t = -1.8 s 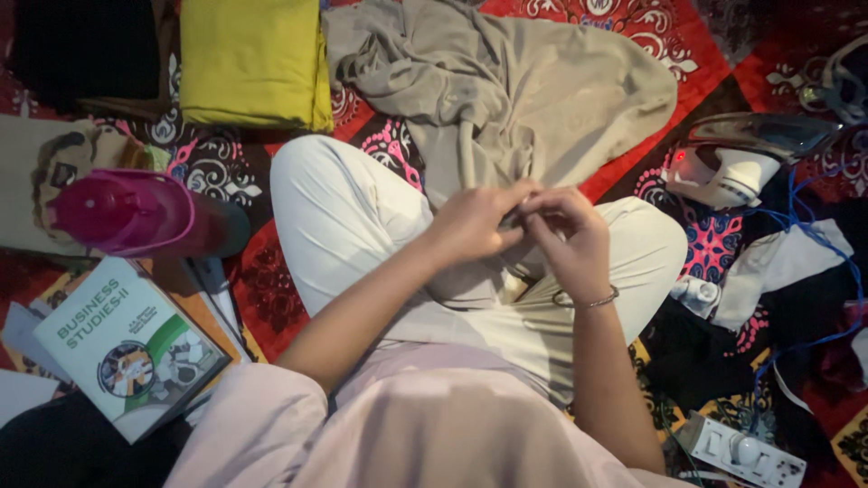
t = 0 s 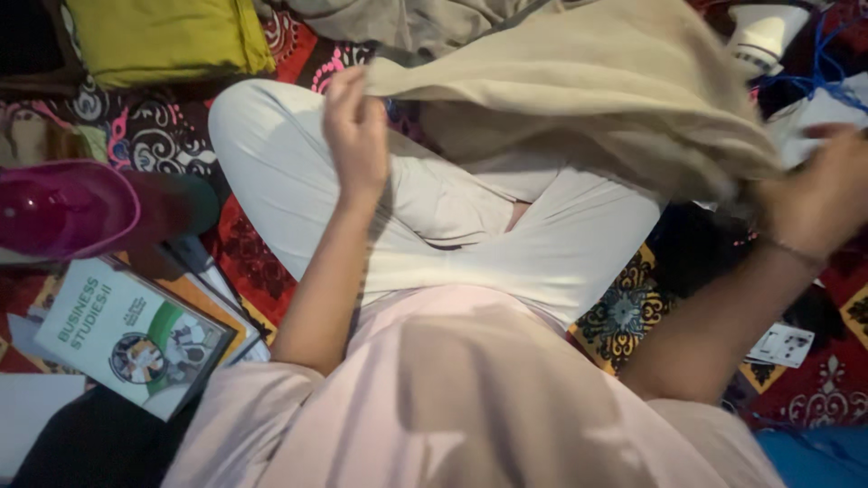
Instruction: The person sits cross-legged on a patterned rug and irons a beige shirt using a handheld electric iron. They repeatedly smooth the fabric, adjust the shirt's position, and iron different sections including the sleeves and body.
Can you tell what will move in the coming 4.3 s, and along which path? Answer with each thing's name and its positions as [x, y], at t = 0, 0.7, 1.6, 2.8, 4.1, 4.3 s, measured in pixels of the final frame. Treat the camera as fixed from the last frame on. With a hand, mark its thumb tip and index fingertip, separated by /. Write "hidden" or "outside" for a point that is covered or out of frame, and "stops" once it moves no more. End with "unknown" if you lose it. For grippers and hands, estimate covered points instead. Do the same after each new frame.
beige shirt: [576, 95] [554, 102] [591, 90] [548, 51] [518, 16] [499, 22]
left hand: [373, 89]/[377, 70] [477, 36]/[486, 14] [496, 87]/[490, 62] [458, 93]/[453, 91] [335, 28]/[344, 9] [259, 17]/outside

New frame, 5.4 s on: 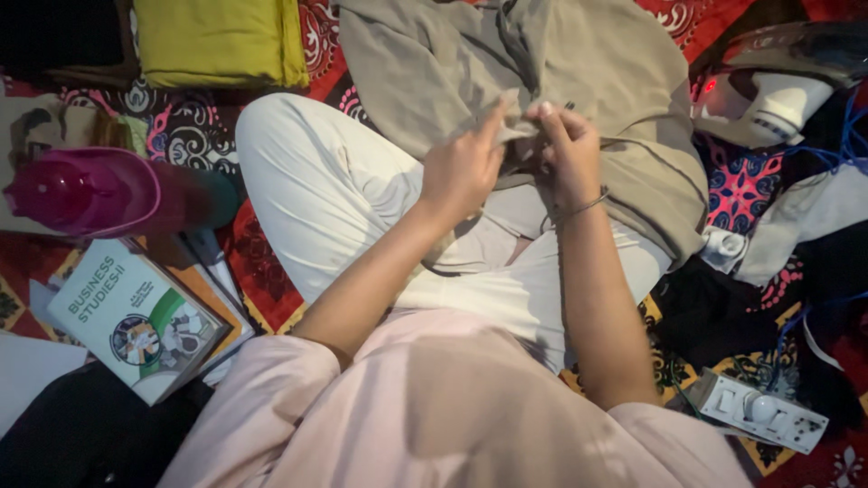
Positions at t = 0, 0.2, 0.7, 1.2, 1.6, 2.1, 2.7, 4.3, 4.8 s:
beige shirt: [549, 88] [545, 90] [519, 81] [516, 73] [519, 79] [532, 88] [541, 90] [543, 85] [592, 66]
left hand: [501, 149]/[499, 89] [494, 125]/[485, 66] [504, 157]/[490, 105] [490, 129]/[481, 124] [490, 113]/[490, 121] [505, 116]/[507, 121] [414, 44]/[445, 49] [346, 92]/[379, 87] [196, 9]/outside
right hand: [545, 110]/[530, 118] [537, 119]/[514, 141] [518, 125]/[528, 121] [488, 152]/[502, 111] [557, 106]/[590, 86] [517, 122]/[528, 111] [515, 147]/[500, 134] [659, 124]/[649, 124] [854, 3]/outside

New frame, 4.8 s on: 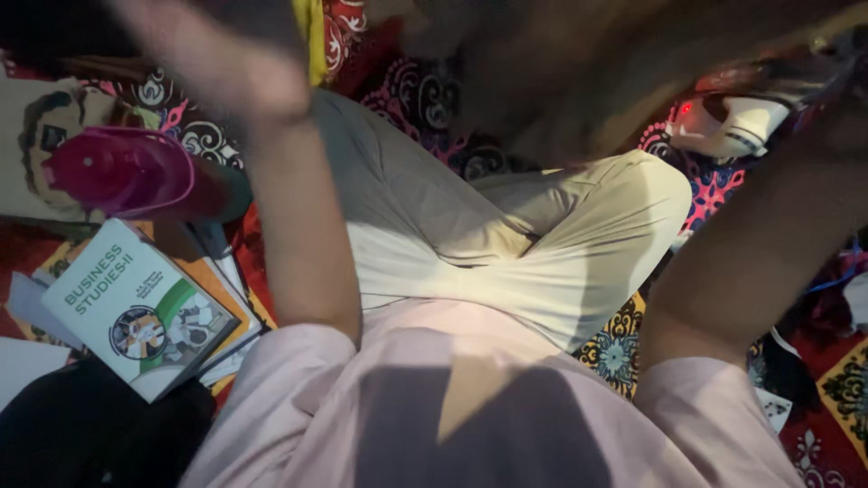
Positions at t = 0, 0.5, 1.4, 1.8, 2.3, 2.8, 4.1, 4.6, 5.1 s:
beige shirt: [583, 68] [480, 104] [483, 68] [502, 85] [510, 129] [508, 135] [484, 108] [467, 119] [445, 104]
left hand: outside [261, 148]/[266, 130] [454, 187]/[447, 173] [317, 152]/[336, 108] [328, 132]/[337, 107] [259, 131]/[279, 104] [272, 118]/[286, 90] [330, 165]/[340, 139] [289, 154]/[283, 138]
right hand: [815, 26]/[796, 18] [619, 151]/[601, 149] [589, 127]/[572, 113] [790, 128]/[789, 99] [694, 213]/[720, 210] [735, 264]/[726, 243] [692, 216]/[698, 203] [664, 206]/[675, 181] [367, 168]/[366, 149]

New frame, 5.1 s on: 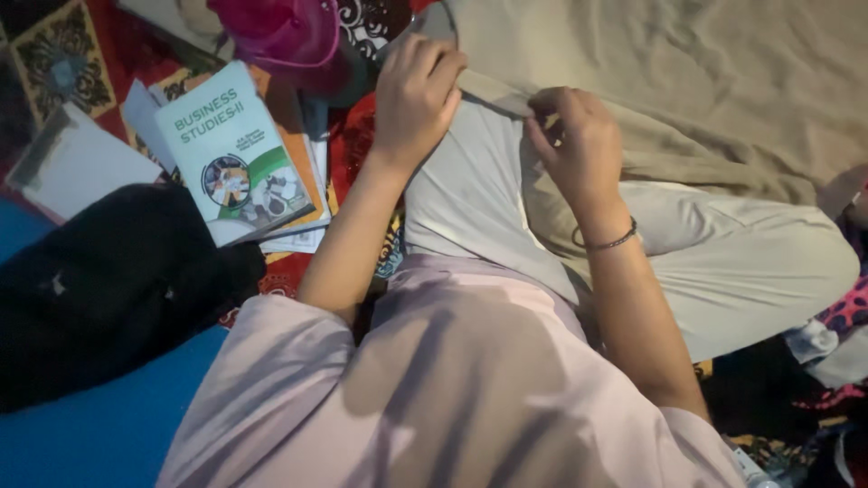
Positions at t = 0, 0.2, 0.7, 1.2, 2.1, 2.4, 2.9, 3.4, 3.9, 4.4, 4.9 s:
beige shirt: [651, 81] [640, 71] [626, 73] [619, 83] [593, 86] [582, 84] [556, 95] [547, 95] [553, 94] [600, 105] [601, 99]
left hand: [455, 80]/[461, 63] [426, 48]/[429, 36] [447, 90]/[449, 93] [444, 120]/[449, 105] [400, 160]/[380, 136] [366, 157]/[376, 145] [374, 154]/[377, 145] [356, 150]/[369, 138] [346, 142]/[357, 131] [340, 116]/[353, 114] [346, 116]/[358, 115]
right hand: [526, 123]/[536, 102] [538, 107]/[542, 96] [608, 124]/[607, 117] [500, 154]/[504, 136] [470, 174]/[469, 155] [398, 175]/[395, 151] [408, 88]/[412, 85] [376, 164]/[359, 147] [382, 162]/[373, 145] [550, 136]/[545, 127] [548, 143]/[551, 126]

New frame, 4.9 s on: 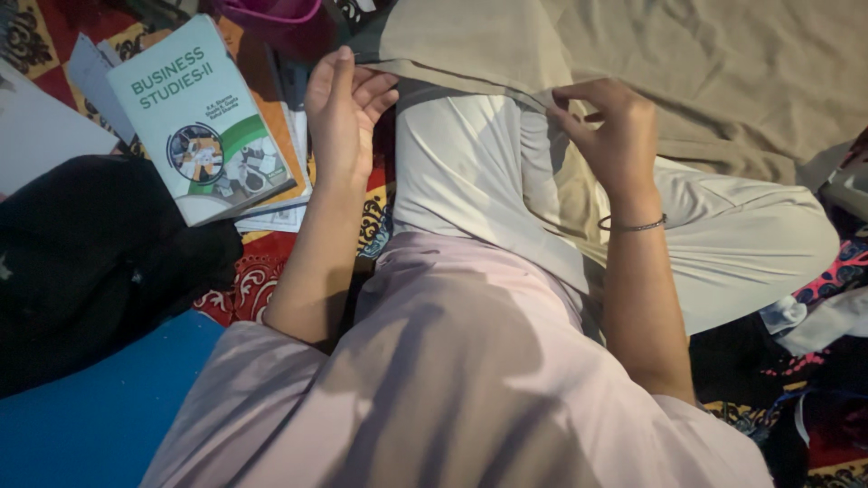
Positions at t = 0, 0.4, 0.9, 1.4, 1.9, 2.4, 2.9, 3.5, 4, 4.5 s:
beige shirt: [617, 61] [622, 60] [614, 64] [654, 37] [790, 169] outside [799, 57] outside [815, 10] [814, 25]
left hand: [343, 52]/[355, 55] [343, 52]/[358, 55] [348, 45]/[357, 41] [357, 19]/[370, 3] [501, 67]/[534, 51] outside outside outside outside outside
right hand: [555, 106]/[561, 88] [570, 99]/[575, 89] [550, 109]/[531, 112] [790, 74]/[771, 63] outside outside outside outside [816, 124]/[795, 114] [732, 82]/[723, 74]

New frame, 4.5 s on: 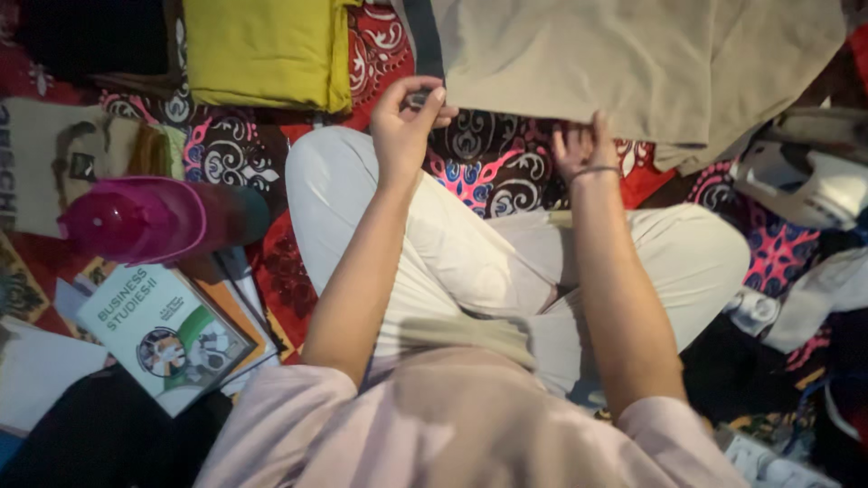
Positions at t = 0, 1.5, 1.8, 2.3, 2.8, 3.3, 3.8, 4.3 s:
beige shirt: [624, 68] [604, 86] [600, 95] [616, 71] stops
electric iron with blue cord: [800, 169] [800, 169] [800, 169] [800, 169] outside [586, 132] [554, 96] [502, 73]
left hand: [439, 91]/[438, 82] [449, 117]/[444, 111] [434, 142]/[426, 130] [611, 191]/[614, 173] [543, 190]/[541, 170] [479, 198]/[462, 185] [483, 163]/[484, 159] [483, 101]/[487, 98]
right hand: [601, 112]/[592, 107] [700, 128]/[699, 119] [676, 139]/[690, 141] [788, 234]/[802, 231] [867, 141]/outside [550, 141]/[594, 115] [534, 93]/[571, 69] [487, 73]/[524, 62]

